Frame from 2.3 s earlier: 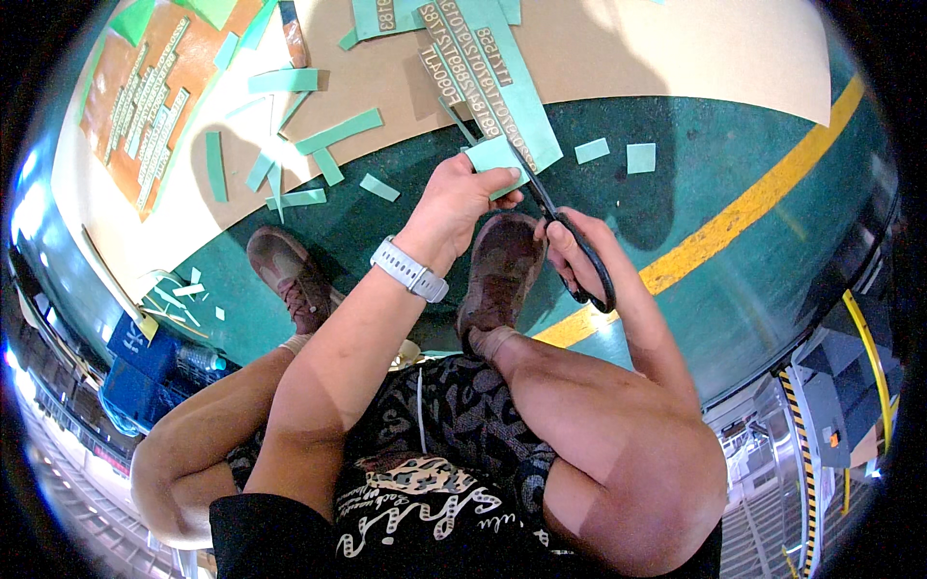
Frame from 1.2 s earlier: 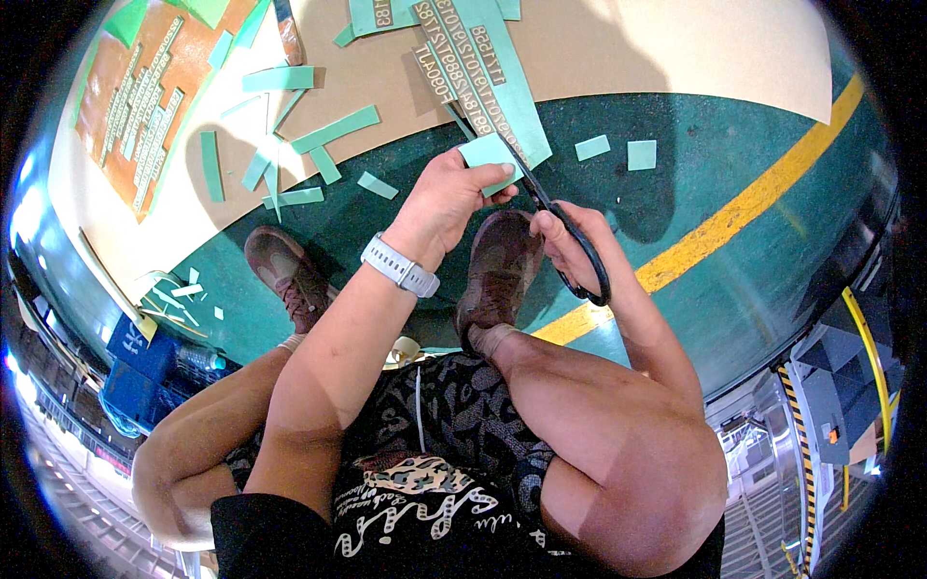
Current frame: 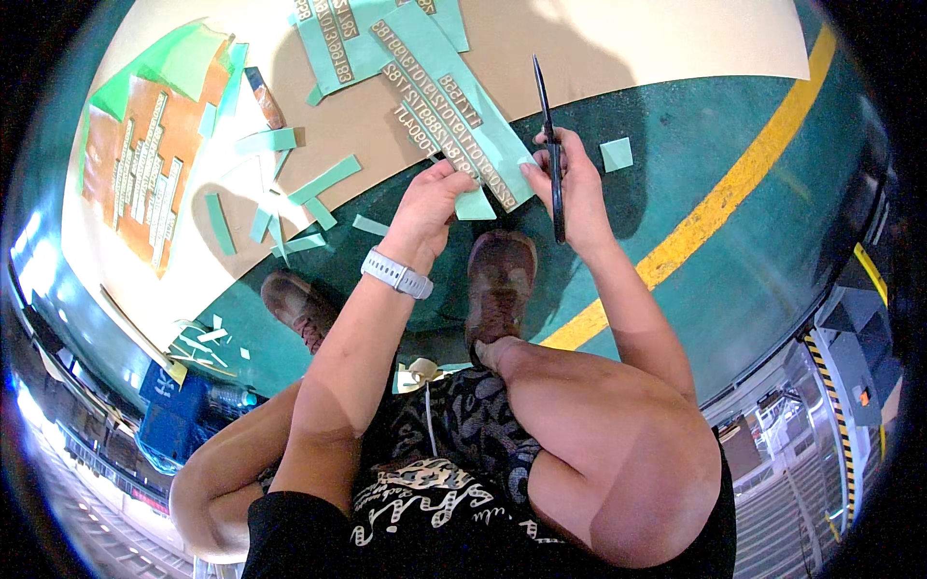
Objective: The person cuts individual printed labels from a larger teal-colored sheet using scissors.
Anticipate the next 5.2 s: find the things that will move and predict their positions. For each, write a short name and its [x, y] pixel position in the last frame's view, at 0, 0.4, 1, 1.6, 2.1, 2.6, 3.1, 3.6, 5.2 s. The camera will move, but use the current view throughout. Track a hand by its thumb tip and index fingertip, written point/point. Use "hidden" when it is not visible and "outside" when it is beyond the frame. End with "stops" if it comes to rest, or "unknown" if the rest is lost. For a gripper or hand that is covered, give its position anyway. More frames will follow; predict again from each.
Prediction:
black scissors: [553, 152] [566, 135] [589, 66] [609, 157] [577, 176] [581, 176] [584, 173] [583, 172] [522, 214]
teal printed label strip: [452, 110] [457, 102] [461, 84] [451, 97] [463, 102] [463, 104] [461, 101] [460, 100] [443, 41]
small teal rectangular offcut: [474, 206] [514, 210] stops
left hand: [474, 180]/[484, 165] [491, 192]/[497, 199] [458, 108]/[459, 92] [520, 108]/[521, 102] [536, 111]/[531, 104] [540, 112]/[534, 104] [542, 108]/[540, 101] [538, 105]/[540, 98] [454, 107]/[457, 113]
right hand: [525, 167]/[543, 140] [534, 157]/[545, 132] [551, 96]/[557, 57] [585, 152]/[586, 143] [573, 174]/[554, 170] [582, 165]/[555, 171] [577, 166]/[560, 173] [570, 166]/[560, 178] [512, 221]/[505, 227]

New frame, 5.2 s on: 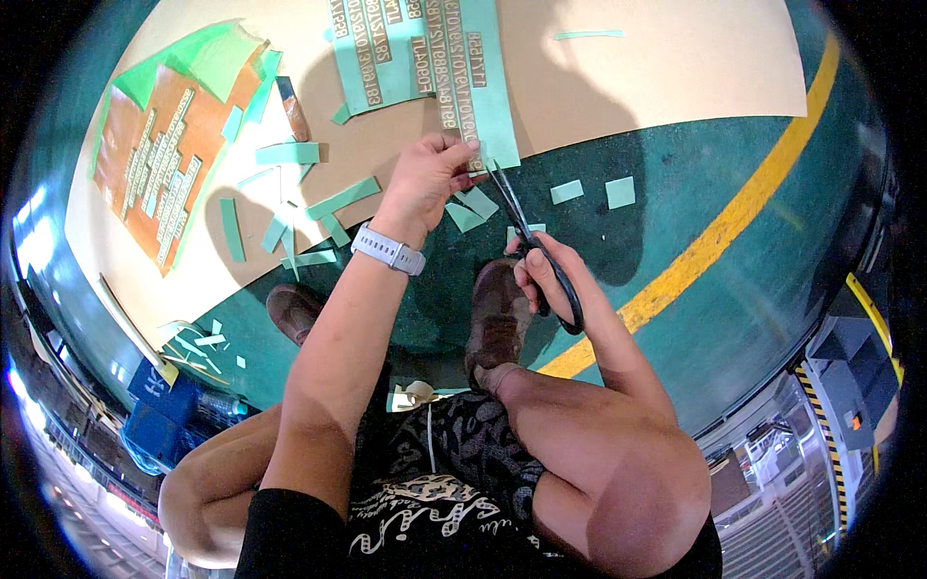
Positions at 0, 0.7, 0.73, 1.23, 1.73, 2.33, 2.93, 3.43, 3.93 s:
black scissors: [530, 243] [529, 244] [529, 244] [526, 228] stops
left hand: [472, 137]/[474, 143] [483, 137]/[482, 151] [484, 138]/[483, 151] [488, 146]/[489, 154] [495, 146]/[496, 154] [496, 146]/[494, 154] [495, 148]/[493, 153] [488, 131]/[493, 133] [486, 121]/[491, 119]
right hand: [521, 250]/[512, 255] [523, 246]/[511, 252] [524, 243]/[511, 250] [515, 231]/[508, 232] [518, 230]/[511, 232] [521, 230]/[513, 235] [516, 232]/[518, 248] [514, 232]/[517, 244] [508, 233]/[523, 238]

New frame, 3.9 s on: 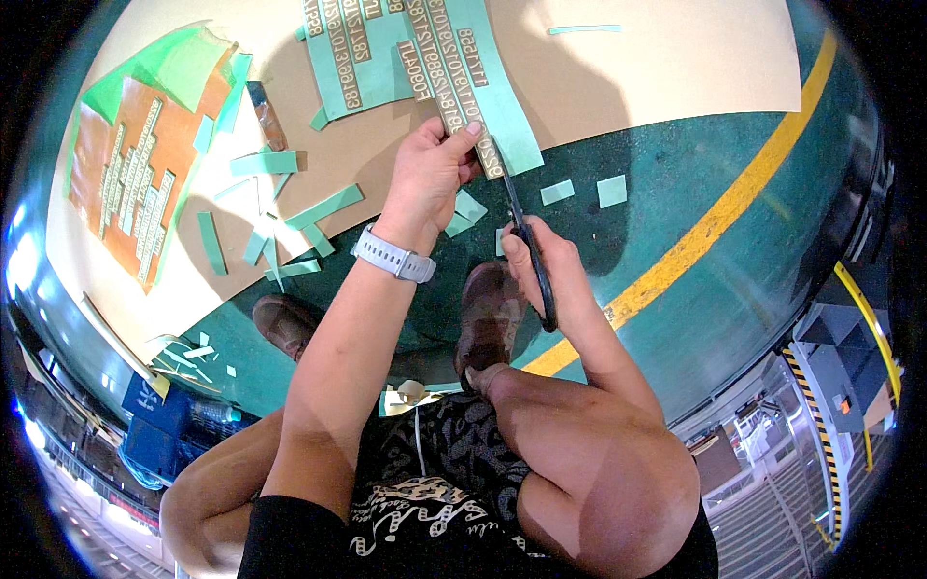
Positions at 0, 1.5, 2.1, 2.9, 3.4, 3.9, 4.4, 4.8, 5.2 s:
teal printed label strip: [461, 72] [458, 81] [467, 90] stops

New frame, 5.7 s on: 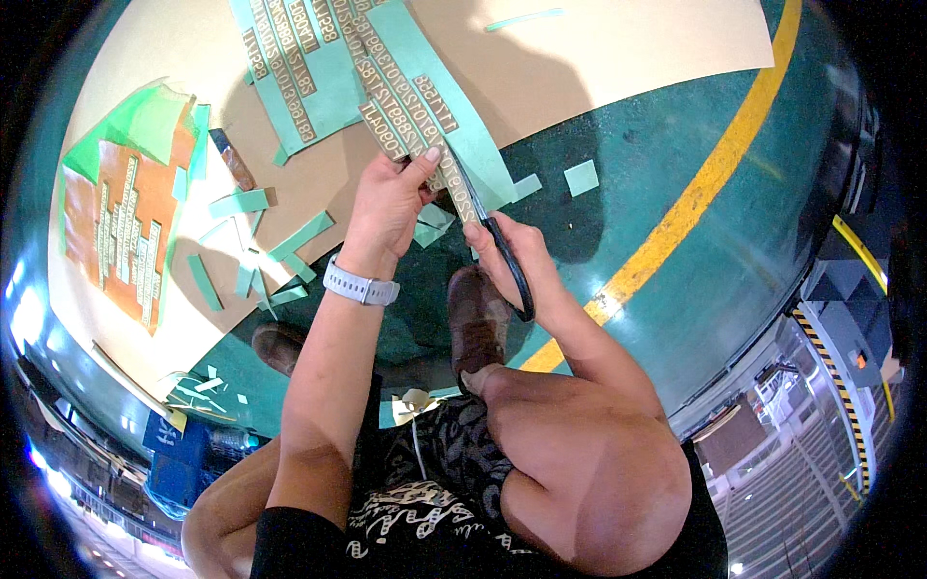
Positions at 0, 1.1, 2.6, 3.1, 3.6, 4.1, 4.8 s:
black scissors: [487, 223] [495, 231] [482, 207] [486, 207] [480, 208] stops
teal printed label strip: [417, 107] [422, 135] stops
left hand: [434, 149]/[431, 134] [394, 180]/[392, 150] [396, 185]/[397, 150] stops
right hand: [465, 232]/[475, 237] [493, 244]/[487, 239] [476, 224]/[482, 227] [477, 225]/[492, 230] [473, 222]/[489, 232] [470, 216]/[481, 223] [466, 212]/[485, 222]

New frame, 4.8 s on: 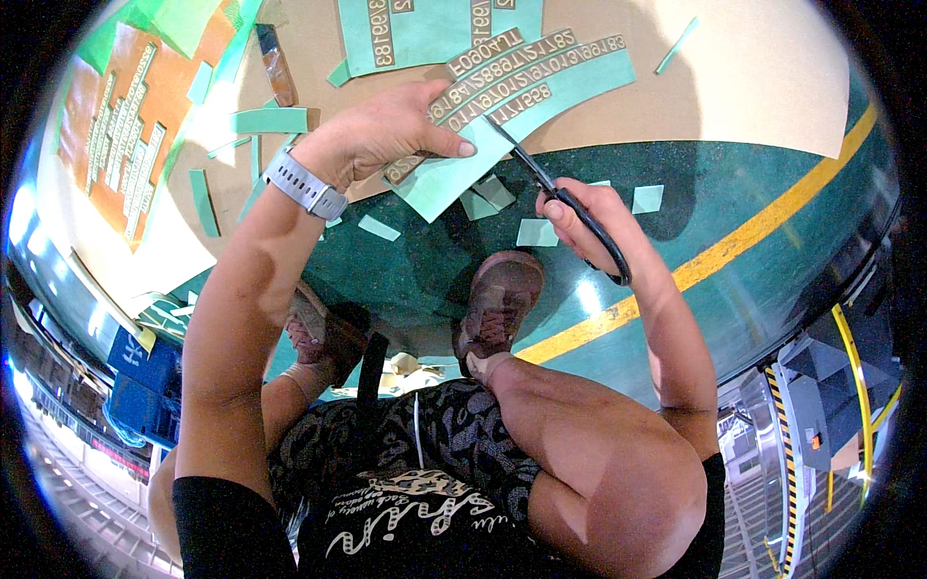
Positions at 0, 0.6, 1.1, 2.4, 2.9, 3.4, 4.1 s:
black scissors: [553, 193] [553, 193] [557, 215] [557, 210] [617, 186] [669, 203] [632, 316]
teal printed label strip: [510, 104] [512, 106] [517, 111] [519, 112] [542, 112] [575, 152] [614, 185]
left hand: [475, 151]/[478, 107] [476, 157]/[478, 109] [496, 140]/[495, 122] [497, 148]/[494, 126] [517, 120]/[513, 148] [586, 166]/[585, 149] [637, 205]/[628, 160]
right hand: [541, 202]/[550, 214] [534, 207]/[548, 214] [554, 231]/[541, 229] [538, 228]/[543, 222] [589, 183]/[592, 167] [631, 206]/[642, 182] [613, 372]/[609, 290]

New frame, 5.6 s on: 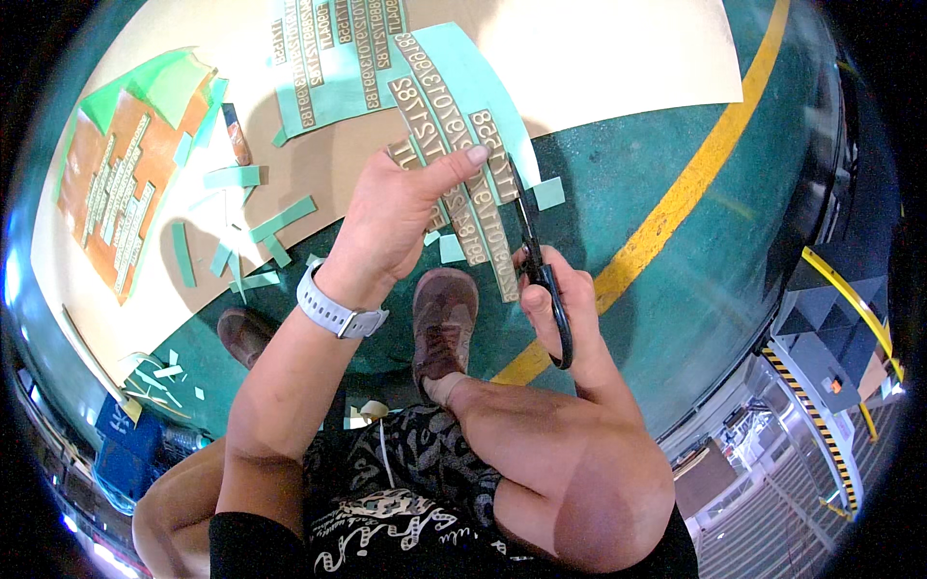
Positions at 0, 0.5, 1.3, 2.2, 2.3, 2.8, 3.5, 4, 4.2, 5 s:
black scissors: [536, 263] [532, 260] [533, 254] [532, 255] [533, 254] [536, 250] [536, 243] [539, 275] [535, 283] [533, 304]
teal printed label strip: [461, 142] [458, 140] [463, 141] [464, 137] [464, 136] [473, 137] [479, 138] [425, 186] [414, 199] [408, 228]
left hand: [482, 153]/[480, 131] [477, 161]/[470, 133] [485, 167]/[478, 135] [493, 177]/[489, 150] [492, 178]/[488, 151] [498, 180]/[496, 150] [501, 188]/[498, 158] [415, 223]/[403, 179] [413, 236]/[387, 185] [399, 272]/[379, 211]
right hand: [508, 291]/[519, 263] [502, 290]/[520, 256] [503, 283]/[519, 250] [501, 278]/[515, 248] [502, 279]/[515, 249] [503, 274]/[516, 245] [511, 266]/[512, 242] [539, 329]/[521, 281] [527, 341]/[519, 288] [534, 372]/[526, 302]

